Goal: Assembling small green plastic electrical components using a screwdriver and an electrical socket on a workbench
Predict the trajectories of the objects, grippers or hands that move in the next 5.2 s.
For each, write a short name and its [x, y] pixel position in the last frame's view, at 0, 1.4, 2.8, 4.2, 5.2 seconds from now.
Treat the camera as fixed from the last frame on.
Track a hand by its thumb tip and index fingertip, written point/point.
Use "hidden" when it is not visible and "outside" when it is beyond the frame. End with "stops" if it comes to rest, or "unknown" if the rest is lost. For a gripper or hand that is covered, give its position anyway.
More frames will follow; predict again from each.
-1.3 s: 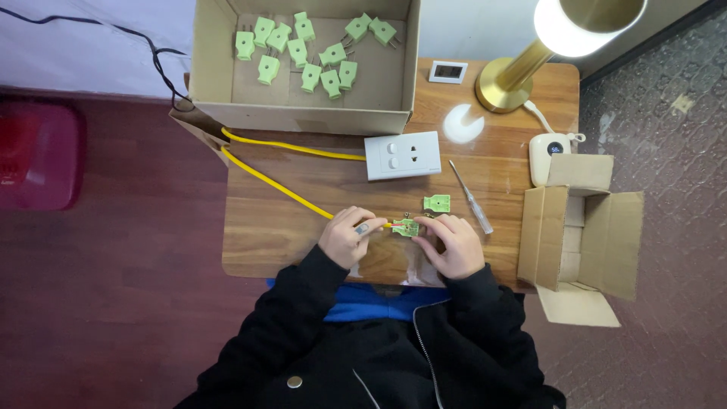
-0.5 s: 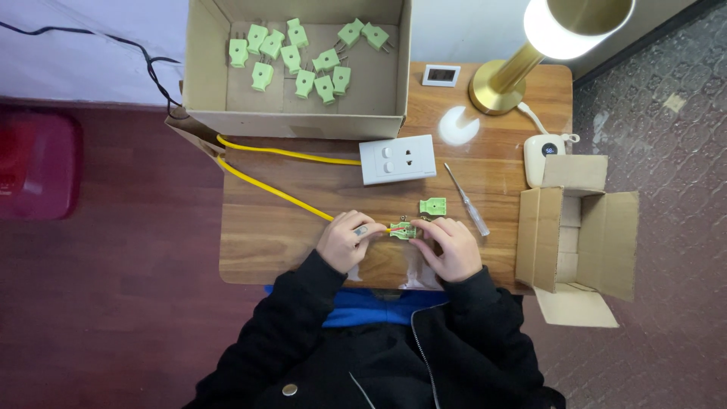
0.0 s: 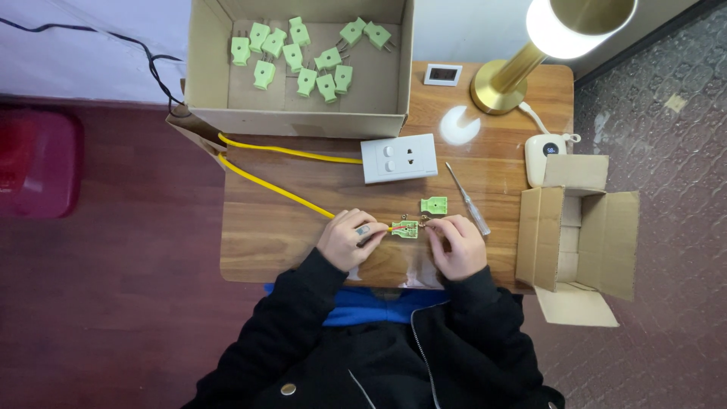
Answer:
right hand: [427, 229]/[427, 224] [420, 239]/[418, 238] [431, 227]/[427, 236] [439, 211]/[436, 202] [442, 225]/[449, 202]

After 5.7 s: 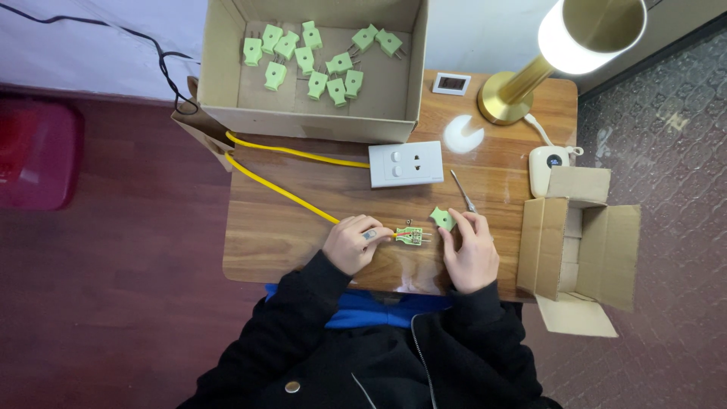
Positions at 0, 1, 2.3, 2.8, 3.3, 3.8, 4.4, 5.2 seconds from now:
green plug cover: [442, 218] [411, 236] [416, 240] [413, 237] [415, 241] [412, 242] stops
left hand: [391, 236]/[389, 235] [392, 236]/[388, 235] [415, 247]/[411, 237] [410, 243]/[410, 243] [407, 251]/[413, 244] [407, 232]/[407, 229] [399, 225]/[394, 230] [399, 219]/[393, 217]
right hand: [442, 231]/[451, 212] [412, 246]/[412, 226] [424, 249]/[428, 238] [417, 248]/[418, 243] [415, 250]/[416, 234] stops

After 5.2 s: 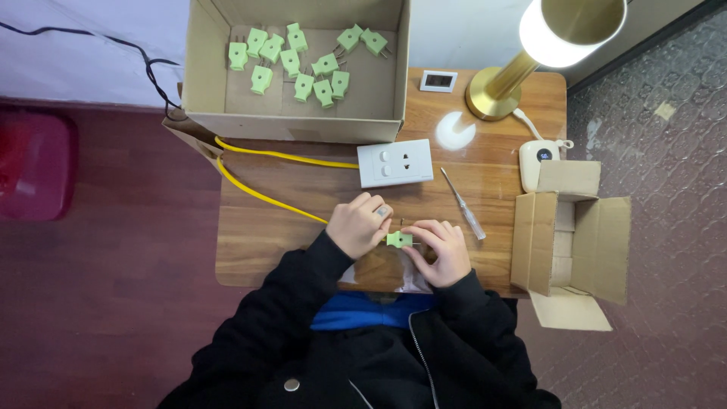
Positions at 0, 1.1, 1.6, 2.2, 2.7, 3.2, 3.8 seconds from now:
green plug body with prongs: [400, 240] [405, 241] [405, 241] [406, 240] [402, 240] [404, 243] [403, 223]
green plug cover: [400, 240] [405, 241] [405, 241] [406, 240] [402, 240] [404, 243] [403, 223]
left hand: [389, 218]/[383, 217] [399, 252]/[393, 246] [396, 253]/[391, 245] [398, 249]/[393, 241] [396, 244]/[391, 243] [395, 249]/[396, 243] [403, 236]/[398, 224]
right hand: [403, 249]/[403, 231] [402, 249]/[404, 232] [403, 249]/[403, 233] [402, 249]/[404, 233] [402, 248]/[405, 234] [402, 250]/[403, 234] [421, 223]/[419, 204]

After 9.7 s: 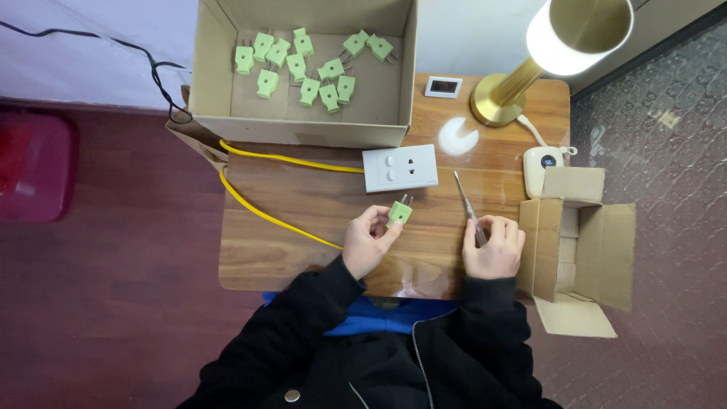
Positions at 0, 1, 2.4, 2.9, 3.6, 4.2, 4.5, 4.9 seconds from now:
clear-handled screwdriver: [471, 212] [436, 253] [435, 246] stops
right hand: [473, 222]/[483, 224] [447, 262]/[445, 257] [442, 250]/[439, 231] [440, 255]/[437, 241] [442, 256]/[436, 239] [444, 250]/[435, 236] [437, 256]/[443, 248] [438, 255]/[441, 255]

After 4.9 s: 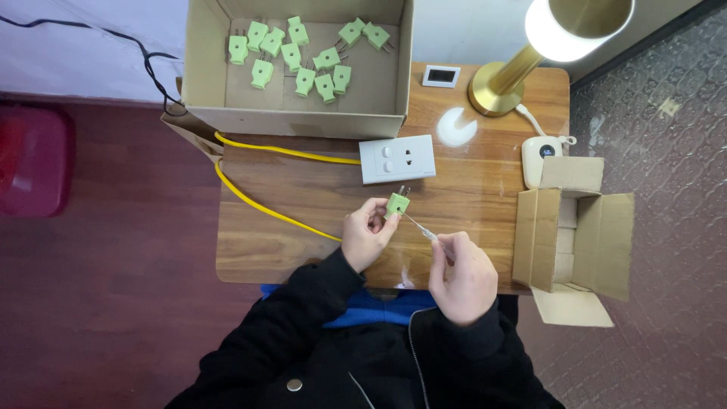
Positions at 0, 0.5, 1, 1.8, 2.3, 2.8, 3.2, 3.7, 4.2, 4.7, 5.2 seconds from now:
green plug body with prongs: [398, 204] [400, 205] [399, 206] [397, 204] [397, 203] [397, 203] [397, 204] [398, 204] [399, 204] [409, 209] [414, 168]
green plug cover: [398, 204] [400, 205] [399, 206] [397, 204] [397, 203] [397, 203] [397, 204] [398, 204] [399, 204] [409, 209] [414, 168]
yellow cable: [274, 212] [274, 213] [274, 213] [274, 213] [274, 211] [272, 210] [271, 211] [272, 211] [272, 212] [273, 210] [276, 195]
clear-handled screwdriver: [432, 236] [428, 235] [429, 235] [430, 239] [429, 236] [441, 234] [489, 222] [473, 206] [470, 196] stops
left hand: [394, 217]/[393, 208] [394, 219]/[394, 210] [393, 218]/[394, 210] [393, 216]/[393, 206] [391, 216]/[392, 208] [394, 214]/[392, 204] [394, 214]/[392, 206] [394, 214]/[391, 205] [396, 215]/[392, 205] [399, 226]/[402, 208] [389, 209]/[404, 192]
right hand: [435, 245]/[439, 245] [433, 240]/[442, 247] [433, 244]/[439, 247] [429, 250]/[431, 243] [432, 245]/[436, 243] [444, 240]/[452, 237] [490, 227]/[498, 227] [477, 221]/[487, 218] [479, 215]/[483, 205] [404, 225]/[394, 220] [408, 189]/[403, 181]

